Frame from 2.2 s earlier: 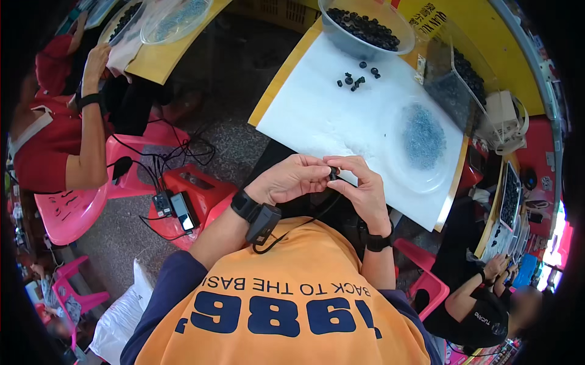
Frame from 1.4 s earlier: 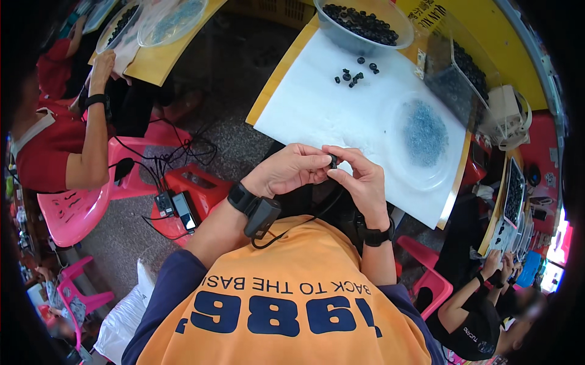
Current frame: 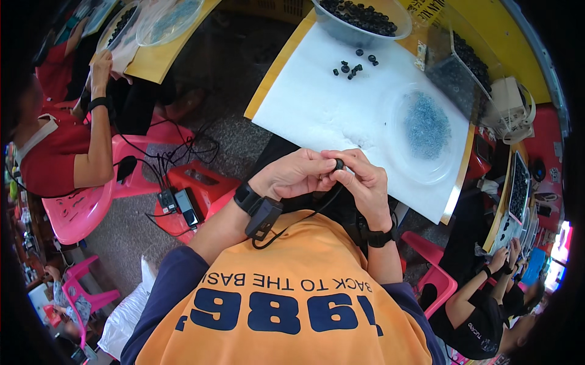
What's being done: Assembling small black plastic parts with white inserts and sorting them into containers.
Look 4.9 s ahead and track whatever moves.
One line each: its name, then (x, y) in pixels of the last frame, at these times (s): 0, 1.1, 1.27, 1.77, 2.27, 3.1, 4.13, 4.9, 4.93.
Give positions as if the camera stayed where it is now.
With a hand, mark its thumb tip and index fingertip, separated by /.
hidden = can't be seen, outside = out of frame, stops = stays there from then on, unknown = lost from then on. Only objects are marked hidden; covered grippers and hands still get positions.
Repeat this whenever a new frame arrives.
round black plastic cap: (345, 68) (345, 68) (345, 68) (345, 68) (344, 68) hidden (328, 110) (321, 120) (320, 119)
left hand: (331, 159)/(335, 173) (312, 99)/(334, 102) (309, 99)/(332, 100) (316, 102)/(335, 102) (318, 104)/(335, 104) (333, 116)/(337, 106) (320, 112)/(329, 107) (315, 123)/(325, 114) (314, 123)/(324, 114)
right hand: (335, 172)/(330, 154) (472, 74)/(457, 57) (373, 77)/(370, 72) (349, 87)/(352, 82) (346, 74)/(348, 68) (375, 75)/(375, 72) (345, 113)/(345, 109) (357, 91)/(360, 83) (356, 91)/(358, 83)

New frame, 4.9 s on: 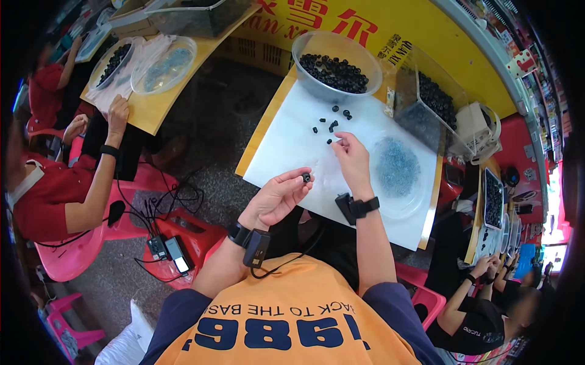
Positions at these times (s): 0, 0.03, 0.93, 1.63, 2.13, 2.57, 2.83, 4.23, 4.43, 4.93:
round black plastic cap: (306, 177) (305, 177) (291, 213) (298, 221) (300, 225) (301, 238) (302, 241) (299, 231) (300, 238) (304, 244)
small black plastic cylinder: (329, 141) (329, 141) (301, 218) (295, 230) (297, 231) hidden hidden hidden hidden hidden
left hand: (300, 179)/(307, 170) (299, 179)/(306, 170) (285, 211)/(294, 205) (291, 218)/(300, 210) (294, 221)/(302, 213) (299, 233)/(308, 231) (300, 234)/(305, 237) (298, 225)/(303, 226) (300, 232)/(303, 233) (302, 239)/(306, 241)
right hand: (334, 145)/(336, 137) (333, 145)/(335, 136) (312, 216)/(312, 209) (308, 227)/(310, 220) (303, 233)/(306, 223) (303, 249)/(302, 232) (302, 250)/(302, 232) (305, 238)/(310, 228) (301, 246)/(301, 229) (303, 250)/(303, 236)

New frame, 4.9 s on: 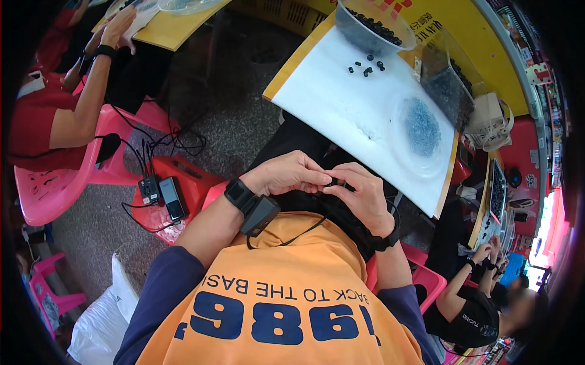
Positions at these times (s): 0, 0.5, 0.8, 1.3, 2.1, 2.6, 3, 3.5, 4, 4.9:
round black plastic cap: (333, 181) (332, 173) (327, 171) (321, 166) (495, 82) hidden hidden hidden hidden hidden
small black plastic cylinder: hidden (332, 173) (327, 171) (322, 166) hidden hidden hidden hidden hidden hidden
round black plastic cap: (379, 64) (379, 64) (379, 64) (379, 64) (379, 64) (379, 64) (380, 71) (355, 135) (335, 149) (334, 154)
left hand: (328, 178)/(331, 182) (328, 157)/(334, 164) (340, 203)/(356, 159) (340, 195)/(350, 160) (294, 110)/(339, 129) (309, 122)/(334, 141) (312, 125)/(331, 145) (319, 138)/(327, 136) (313, 140)/(319, 141) (313, 144)/(321, 142)
right hand: (328, 190)/(331, 172) (329, 183)/(332, 165) (323, 182)/(325, 165) (317, 177)/(320, 161) (494, 92)/(487, 82) (386, 66)/(390, 65) (377, 75)/(379, 71) (344, 139)/(348, 125) (401, 155)/(401, 150) (425, 160)/(423, 155)

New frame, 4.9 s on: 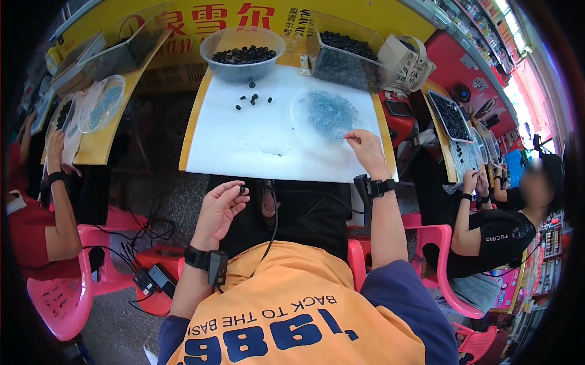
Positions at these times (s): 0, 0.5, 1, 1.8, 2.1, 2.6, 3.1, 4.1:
round black plastic cap: (242, 190) (244, 190) (242, 191) (210, 197) (205, 197) (203, 190) (199, 193) (205, 193)
small black plastic cylinder: (270, 99) (270, 99) (270, 99) (270, 99) (270, 99) (264, 127) (257, 160) (263, 173)
left hand: (234, 188)/(241, 183) (237, 189)/(243, 184) (238, 190)/(243, 183) (240, 189)/(245, 177) (236, 187)/(240, 176) stops
right hand: (351, 140)/(348, 137) (351, 141)/(347, 134) (339, 137)/(338, 134) (253, 185)/(249, 178) (246, 191)/(240, 178) (276, 97)/(279, 92) (259, 161)/(251, 154) (267, 171)/(259, 165)

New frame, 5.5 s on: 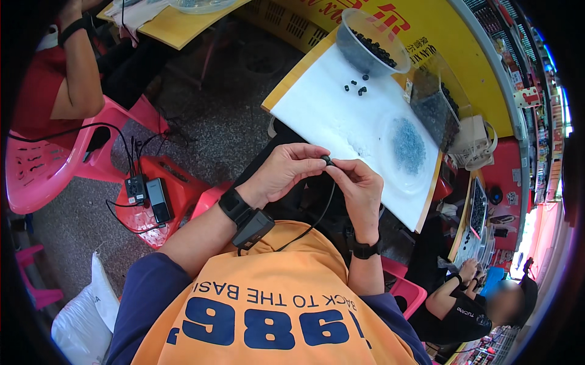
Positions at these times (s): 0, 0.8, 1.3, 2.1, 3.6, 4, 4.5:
round black plastic cap: (325, 160) (329, 179) (329, 182) (329, 178) (329, 171) (329, 176) (327, 160)
small black plastic cylinder: (331, 163) (332, 182) (336, 184) hidden hidden hidden hidden
left hand: (319, 162)/(326, 152) (322, 176)/(326, 164) (322, 181)/(325, 165) (325, 171)/(330, 175) (320, 165)/(327, 169) (320, 169)/(329, 174) (318, 156)/(326, 159)
right hand: (332, 169)/(334, 162) (325, 191)/(325, 169) (323, 193)/(325, 174) (320, 188)/(327, 169) (323, 179)/(325, 160) (321, 183)/(321, 167) (327, 167)/(333, 153)

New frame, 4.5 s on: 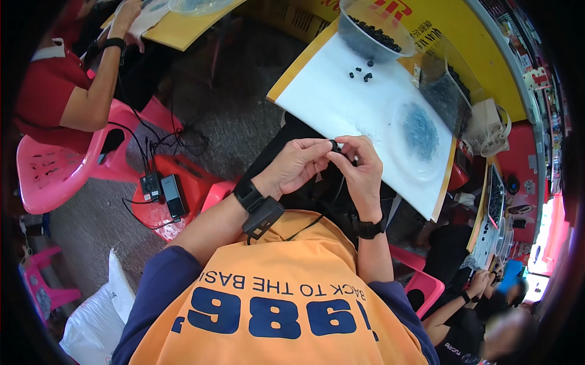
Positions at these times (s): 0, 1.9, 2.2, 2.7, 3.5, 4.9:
round black plastic cap: (334, 146) hidden (341, 119) (347, 146) (335, 154) hidden
left hand: (325, 143)/(332, 145) (340, 139)/(340, 134) (339, 120)/(340, 127) (320, 125)/(335, 144) (327, 145)/(329, 152) (320, 132)/(330, 147)
right hand: (333, 153)/(339, 139) (334, 96)/(317, 91) (357, 124)/(353, 108) (340, 154)/(346, 136) (332, 166)/(330, 140) (396, 69)/(392, 67)

